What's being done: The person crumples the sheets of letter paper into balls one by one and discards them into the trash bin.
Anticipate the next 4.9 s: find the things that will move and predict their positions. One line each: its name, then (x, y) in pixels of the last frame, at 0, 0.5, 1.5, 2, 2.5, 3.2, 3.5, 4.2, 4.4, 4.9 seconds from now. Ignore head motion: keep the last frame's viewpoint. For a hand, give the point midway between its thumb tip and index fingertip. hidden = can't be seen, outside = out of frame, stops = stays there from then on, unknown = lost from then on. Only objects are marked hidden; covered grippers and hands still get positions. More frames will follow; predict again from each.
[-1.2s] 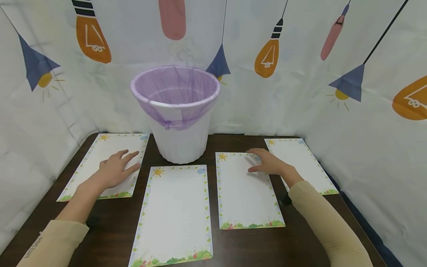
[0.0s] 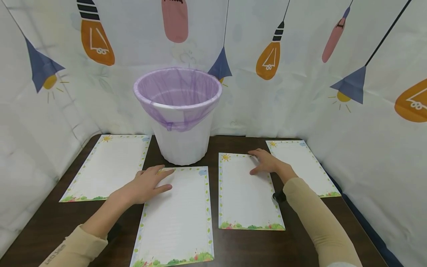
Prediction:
white letter paper with colorful border: (248, 189) (245, 192) (239, 187) (238, 186) (236, 178) (235, 172) (231, 176) (222, 186) stops
left hand: (164, 180) (169, 186) (173, 197) (175, 195) (185, 188) (192, 187) (189, 184) (181, 180) stops
right hand: (243, 163) (245, 165) (251, 159) (258, 163) (260, 160) (262, 158) (258, 162) (250, 168) (248, 166) (241, 167)

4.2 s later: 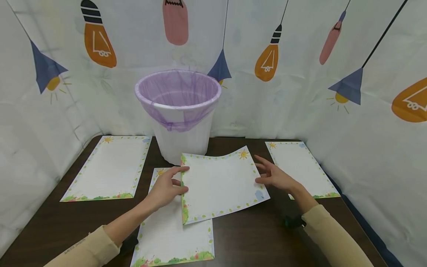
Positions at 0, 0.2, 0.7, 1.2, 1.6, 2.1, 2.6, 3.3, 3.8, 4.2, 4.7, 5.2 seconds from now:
white letter paper with colorful border: (221, 185) (220, 186) (218, 187) (213, 187) (213, 186) (214, 185) (214, 182) (214, 178) (216, 178) (215, 179) (213, 181) (211, 180)
left hand: (181, 180) (180, 180) (182, 180) (184, 180) (186, 179) (188, 177) (186, 170) (188, 164) (199, 174) stops
right hand: (249, 168) (247, 166) (240, 167) (231, 174) (230, 171) (227, 166) (224, 166) (221, 166) (216, 166) (213, 166) (213, 167) (217, 168)

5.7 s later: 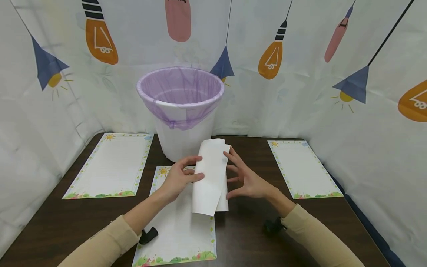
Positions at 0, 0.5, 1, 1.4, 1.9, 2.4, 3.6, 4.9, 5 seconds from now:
right hand: (219, 176) (217, 180) (213, 175) (215, 174) (216, 172) (217, 170) (210, 167) (213, 160) (212, 161)

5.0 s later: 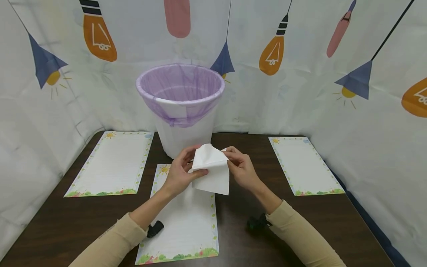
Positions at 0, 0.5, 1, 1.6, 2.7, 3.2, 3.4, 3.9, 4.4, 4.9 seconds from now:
white letter paper with colorful border: (211, 168) (208, 162) (206, 160) (206, 164) (209, 163) (210, 163) (210, 162) (211, 163) (214, 157) (213, 157)

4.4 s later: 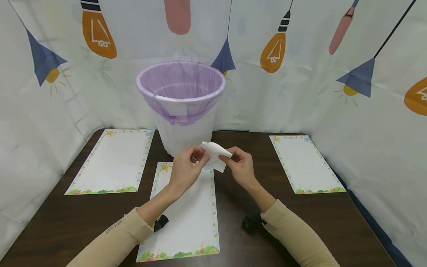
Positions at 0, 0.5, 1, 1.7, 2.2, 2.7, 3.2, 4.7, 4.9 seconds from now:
white letter paper with colorful border: (215, 155) (214, 155) (209, 152) (210, 152) (212, 153) (211, 155) (209, 151) (216, 146) (216, 145)
left hand: (200, 158) (200, 153) (199, 151) (199, 151) (201, 151) (201, 155) (197, 153) (198, 148) (198, 149)
right hand: (214, 157) (212, 159) (209, 163) (211, 154) (208, 157) (208, 155) (211, 153) (220, 150) (220, 149)

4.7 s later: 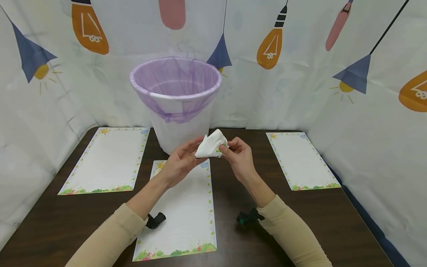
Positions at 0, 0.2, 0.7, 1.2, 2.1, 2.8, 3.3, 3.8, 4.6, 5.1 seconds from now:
white letter paper with colorful border: (212, 145) (212, 144) (207, 147) (207, 146) (208, 149) (210, 149) (206, 152) (204, 155) (206, 158) (207, 159)
left hand: (194, 147) (195, 148) (196, 150) (196, 150) (191, 151) (194, 152) (197, 153) (194, 150) (199, 156) (199, 157)
right hand: (216, 148) (216, 147) (208, 148) (205, 150) (208, 150) (208, 152) (202, 155) (204, 159) stops

